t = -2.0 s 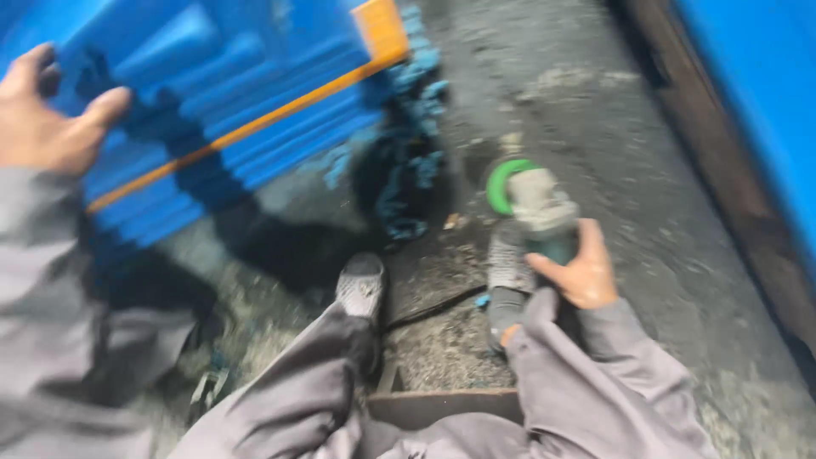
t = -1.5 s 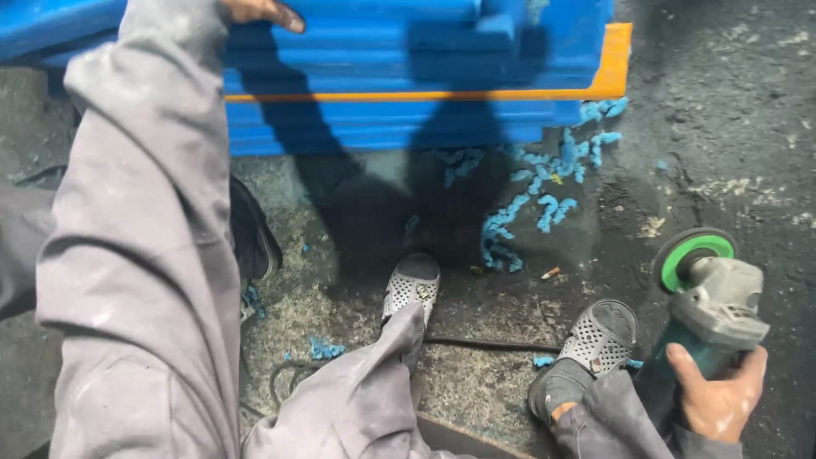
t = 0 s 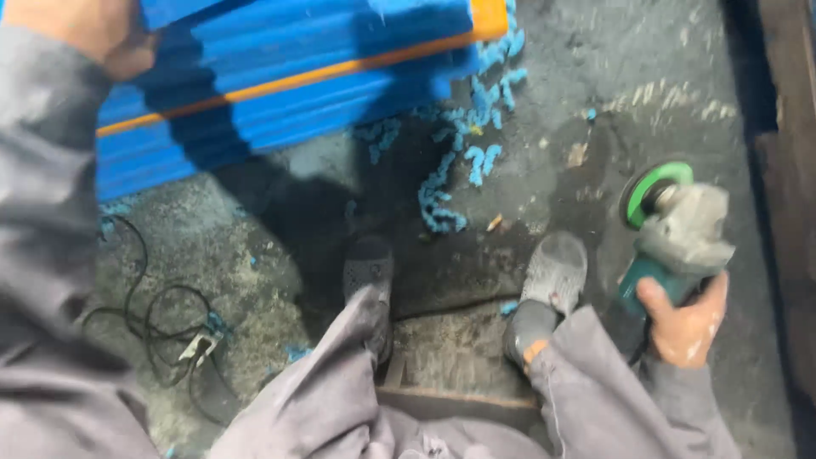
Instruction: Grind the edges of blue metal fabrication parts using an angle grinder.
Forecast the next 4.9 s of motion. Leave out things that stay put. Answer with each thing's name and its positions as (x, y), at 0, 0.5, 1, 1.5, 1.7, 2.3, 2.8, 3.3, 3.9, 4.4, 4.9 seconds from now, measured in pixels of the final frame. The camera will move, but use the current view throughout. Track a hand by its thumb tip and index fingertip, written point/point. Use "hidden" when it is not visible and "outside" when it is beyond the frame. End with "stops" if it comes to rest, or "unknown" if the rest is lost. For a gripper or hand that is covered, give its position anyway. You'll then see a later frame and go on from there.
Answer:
angle grinder with green disc: (676, 245) (688, 249) (533, 214) (513, 190) (648, 175) (632, 173) (654, 168) (709, 190) (666, 137) (423, 233) (424, 229)
long blue metal panel: (191, 8) (373, 178) (355, 192) (356, 191) (359, 191) (378, 179) (381, 177) (370, 190) (339, 213) (353, 216) (374, 210)
left hand: (151, 30)/(122, 18) (322, 216)/(321, 191) (346, 208)/(334, 187) (341, 208)/(330, 193) (341, 213)/(329, 197) (350, 205)/(336, 192) (351, 209)/(336, 196) (348, 214)/(334, 204) (324, 230)/(312, 214) (328, 235)/(313, 229) (330, 239)/(322, 229)
right hand: (639, 280)/(691, 251) (646, 294)/(714, 243) (515, 252)/(574, 220) (503, 233)/(546, 190) (630, 213)/(670, 184) (600, 202)/(659, 164) (626, 195)/(682, 157) (694, 191)/(734, 165) (661, 176)/(701, 133) (427, 270)/(444, 224) (431, 269)/(444, 222)

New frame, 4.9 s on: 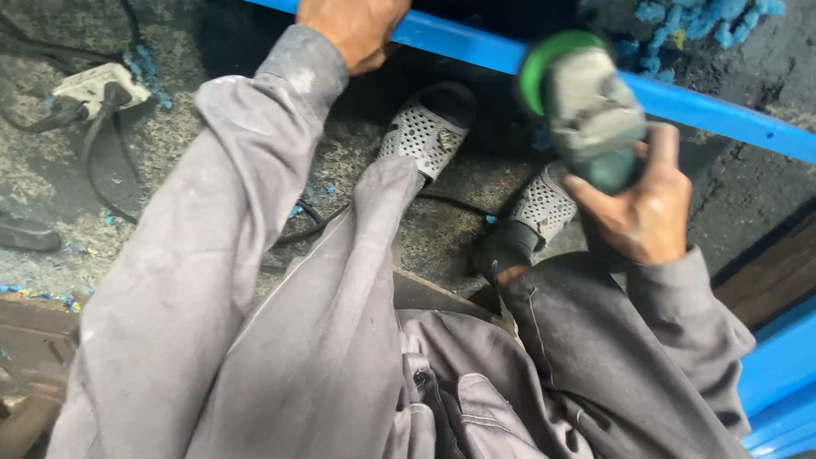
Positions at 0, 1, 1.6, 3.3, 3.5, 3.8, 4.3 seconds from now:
angle grinder with green disc: (595, 128) (734, 268) (757, 209) (300, 61) (265, 79) (287, 80) (362, 78)
long blue metal panel: (459, 41) (461, 27) outside hidden (497, 53) (515, 46) (551, 26)
left hand: (387, 39)/(390, 16) (433, 51)/(409, 14) outside unknown
right hand: (567, 177)/(630, 137) (697, 275)/(740, 278) (694, 239)/(759, 229) (316, 126)/(325, 61) (289, 133)/(288, 64) (312, 136)/(317, 66) (371, 138)/(395, 72)

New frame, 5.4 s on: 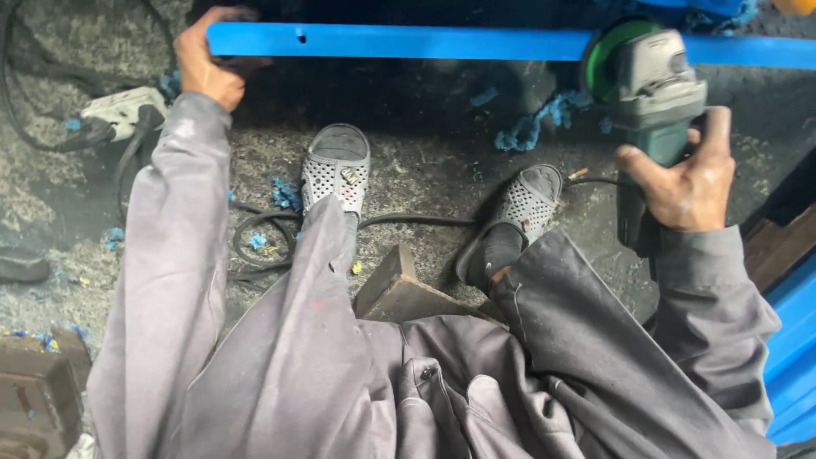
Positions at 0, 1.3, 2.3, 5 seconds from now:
angle grinder with green disc: (657, 112) (767, 162) (753, 236) (694, 244)
long blue metal panel: (523, 45) (523, 26) (719, 32) hidden
left hand: (268, 46)/(256, 21) (250, 40)/(236, 0) (624, 96)/(667, 0) unknown
right hand: (623, 151)/(679, 125) (720, 189)/(774, 183) (729, 253)/(749, 249) (674, 258)/(686, 254)

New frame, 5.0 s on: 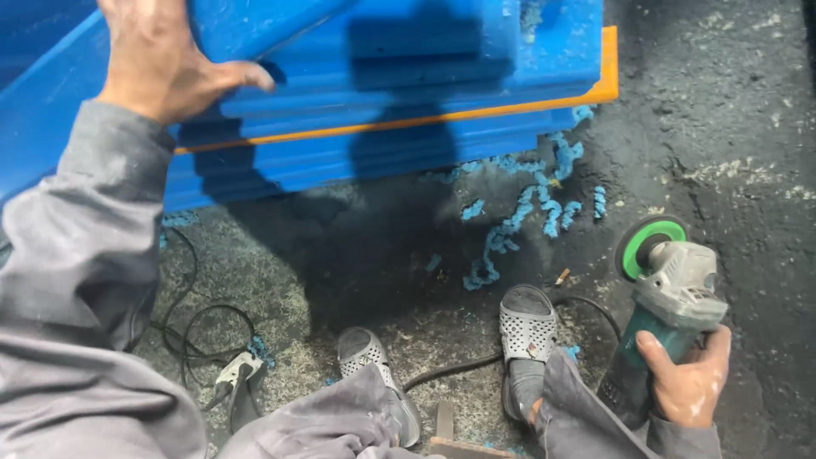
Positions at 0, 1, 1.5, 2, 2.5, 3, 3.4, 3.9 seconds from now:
angle grinder with green disc: (672, 310) (673, 294) (685, 306) (686, 275) (677, 285) (660, 273) (620, 262) (579, 252)
long blue metal panel: (83, 83) (190, 43) (179, 122) (172, 177) (280, 208) (363, 233) (403, 213) (374, 236)
left hand: (258, 87)/outside (335, 36)/outside unknown
right hand: (643, 338)/(684, 324) (643, 322)/(687, 301) (652, 334)/(698, 312) (655, 316)/(717, 281) (635, 325)/(699, 287) (612, 309)/(691, 270) (580, 306)/(655, 265) (551, 294)/(602, 264)

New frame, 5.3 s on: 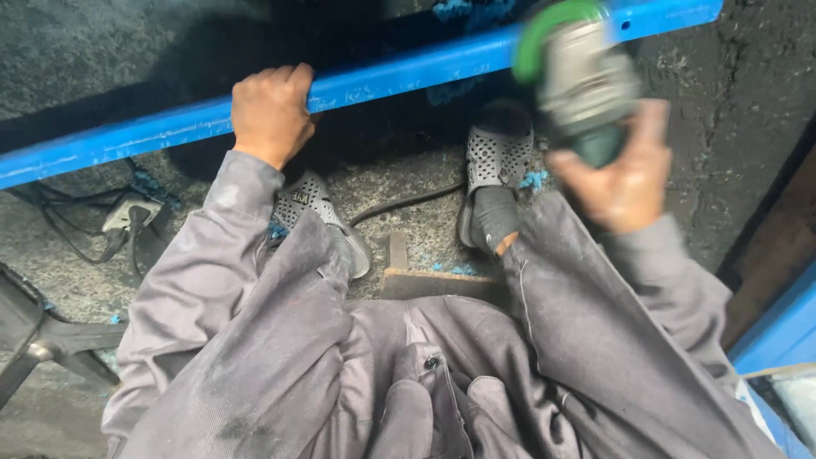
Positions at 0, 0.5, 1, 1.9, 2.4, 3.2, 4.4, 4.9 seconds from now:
angle grinder with green disc: (589, 96) (535, 115) (485, 120) (787, 112) (696, 73) (272, 126) (543, 72) (287, 107)
long blue metal panel: (344, 89) (332, 95) (334, 98) (355, 80) (383, 24) (368, 49) (370, 50) (363, 34)
left hand: (312, 111)/(304, 90) (294, 108)/(294, 97) (295, 122)/(291, 95) (326, 111)/(320, 82) (346, 54)/(343, 9) (202, 137)/(200, 126) (184, 139)/(169, 128) (168, 138)/(156, 129)
right hand: (554, 157)/(616, 116) (521, 170)/(577, 126) (489, 173)/(531, 111) (726, 153)/outside (646, 128)/(735, 87) (297, 169)/(294, 108) (522, 125)/(573, 87) (318, 159)/(323, 85)

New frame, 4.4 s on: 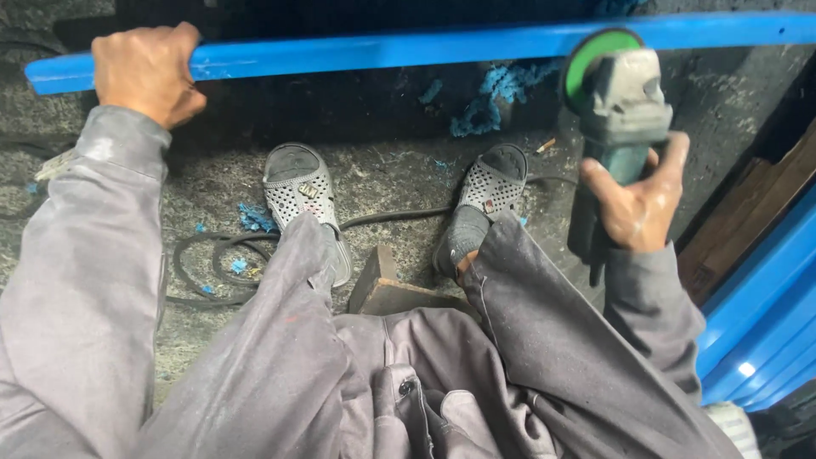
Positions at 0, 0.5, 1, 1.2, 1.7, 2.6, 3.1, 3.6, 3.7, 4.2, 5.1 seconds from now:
angle grinder with green disc: (622, 125) (399, 94) (674, 89) (713, 96) (537, 88) (750, 185) (759, 166) (748, 164) (730, 143) (567, 77) (171, 128)
long blue metal panel: (433, 48) (424, 29) (395, 31) (408, 34) (372, 24) (527, 11) (529, 6) outside outside (454, 26) outside
left hand: (190, 83)/(179, 65) (169, 76)/(160, 62) (165, 89)/(148, 67) (149, 80)/(143, 61) (138, 87)/(135, 57) (515, 39)/outside (568, 17)/outside (460, 6)/outside (308, 50)/(300, 12) (214, 113)/(168, 74) (214, 106)/(205, 98)
right hand: (590, 166)/(643, 145) (409, 156)/(449, 83) (628, 126)/(694, 105) (675, 139)/(731, 119) (523, 146)/(582, 94) (709, 207)/(745, 204) (717, 195)/(752, 184) (700, 189)/(750, 172) (682, 176)/(737, 154) (551, 131)/(600, 94) (214, 175)/(199, 106)

